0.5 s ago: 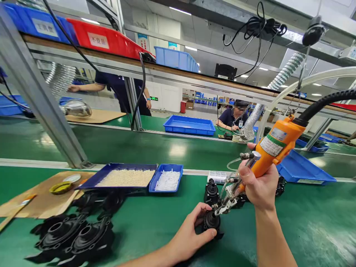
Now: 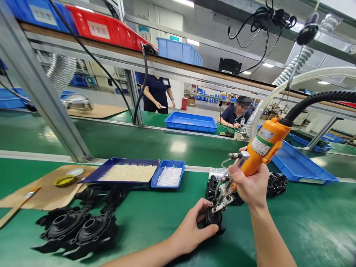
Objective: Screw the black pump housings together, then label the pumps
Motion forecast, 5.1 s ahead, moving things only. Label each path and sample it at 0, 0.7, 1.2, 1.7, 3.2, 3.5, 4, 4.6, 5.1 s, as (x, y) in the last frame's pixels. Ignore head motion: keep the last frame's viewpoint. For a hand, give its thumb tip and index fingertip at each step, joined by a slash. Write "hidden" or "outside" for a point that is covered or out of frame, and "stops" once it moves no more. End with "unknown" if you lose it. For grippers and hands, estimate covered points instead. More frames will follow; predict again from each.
orange electric screwdriver: (259, 152) (269, 156) (279, 160) (264, 159) (266, 153) (264, 153) (244, 157) (289, 160) (269, 153)
black pump housing: (212, 220) (212, 222) (213, 218) (211, 217) (215, 226) (216, 226) (215, 226) (205, 210) (204, 210)
left hand: (217, 227)/(213, 209) (216, 232)/(212, 213) (219, 226)/(215, 207) (218, 226)/(216, 204) (219, 240)/(217, 210) (220, 241)/(217, 211) (223, 243)/(221, 216) (210, 218)/(207, 192) (210, 218)/(209, 193)
right hand: (227, 163)/(240, 153) (238, 164)/(253, 150) (239, 173)/(254, 151) (227, 175)/(243, 152) (233, 164)/(247, 147) (230, 166)/(244, 151) (210, 171)/(227, 161) (250, 170)/(264, 153) (235, 164)/(248, 147)

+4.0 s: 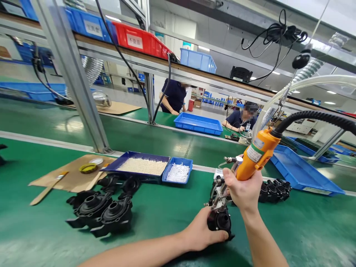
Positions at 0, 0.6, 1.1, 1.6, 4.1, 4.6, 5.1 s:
orange electric screwdriver: (253, 158) (294, 162) (276, 156) (256, 161) hidden (286, 160) (286, 158)
black pump housing: (220, 222) (211, 207) (211, 206) (210, 207) hidden hidden (226, 191)
black pump housing: (116, 217) (116, 217) (116, 217) (116, 217) hidden hidden (111, 230)
left hand: (228, 238)/(226, 213) (216, 214)/(214, 190) stops
right hand: (223, 167)/(237, 160) (259, 169)/(271, 156) (245, 163)/(257, 150) (227, 169)/(240, 161) unknown

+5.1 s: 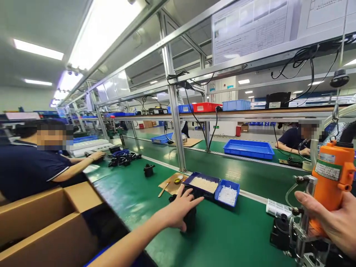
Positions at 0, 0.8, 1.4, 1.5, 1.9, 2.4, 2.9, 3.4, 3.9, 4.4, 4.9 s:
orange electric screwdriver: (340, 185) (337, 182) (314, 179) (304, 177) (305, 181) (352, 190) (316, 184) (284, 186) (337, 186) (320, 182) (322, 182)
black pump housing: (188, 217) (261, 239) (259, 234) (259, 232) (259, 239) (263, 242) (259, 242) (258, 241) (264, 257) (262, 249) (262, 248)
left hand: (195, 237)/(207, 201) (271, 264)/(270, 237) (274, 265)/(271, 245) (275, 265)/(271, 246) outside/(270, 246) outside/(274, 246) outside/(273, 246) outside/(277, 238) outside/(271, 232) outside/(279, 260) outside/(278, 261)

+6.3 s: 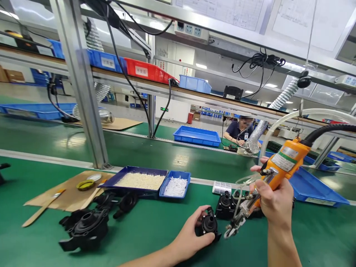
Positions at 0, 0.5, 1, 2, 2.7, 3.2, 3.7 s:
orange electric screwdriver: (276, 169) (265, 166) (249, 171) (271, 167) (268, 166) (267, 167) (266, 169)
black pump housing: (208, 225) (208, 225) (208, 224) (199, 217) (200, 199) stops
black pump housing: (87, 230) (87, 230) (87, 230) (87, 230) (87, 230) (88, 231) (202, 243)
left hand: (211, 237)/(211, 208) (212, 237)/(211, 209) (213, 237)/(211, 211) (207, 226)/(203, 203) (202, 231)/(196, 193) (95, 248)/(124, 193) outside/(210, 216)
right hand: (253, 176)/(261, 162) (241, 175)/(247, 163) (223, 185)/(234, 172) (249, 175)/(256, 166) (247, 174)/(253, 166) unknown

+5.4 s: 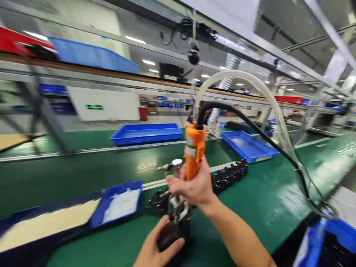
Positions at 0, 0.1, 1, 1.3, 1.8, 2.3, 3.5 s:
orange electric screwdriver: (193, 158) (192, 156) (197, 156) (190, 157) (177, 164) (211, 149) (193, 157)
black pump housing: hidden (170, 237) (172, 237) (171, 238) (169, 237) (179, 247) (178, 245)
right hand: (160, 187)/(182, 166) (163, 180)/(183, 162) (168, 179)/(179, 160) (156, 187)/(173, 164) (146, 195)/(165, 168) (188, 166)/(198, 148) (168, 177)/(183, 159)

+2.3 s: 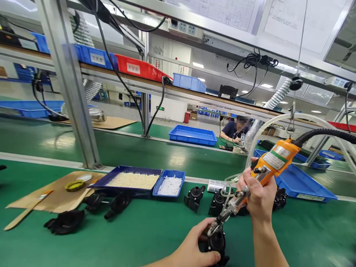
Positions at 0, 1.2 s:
orange electric screwdriver: (268, 166) (249, 168)
right hand: (245, 174)/(252, 161) (227, 178)/(238, 167)

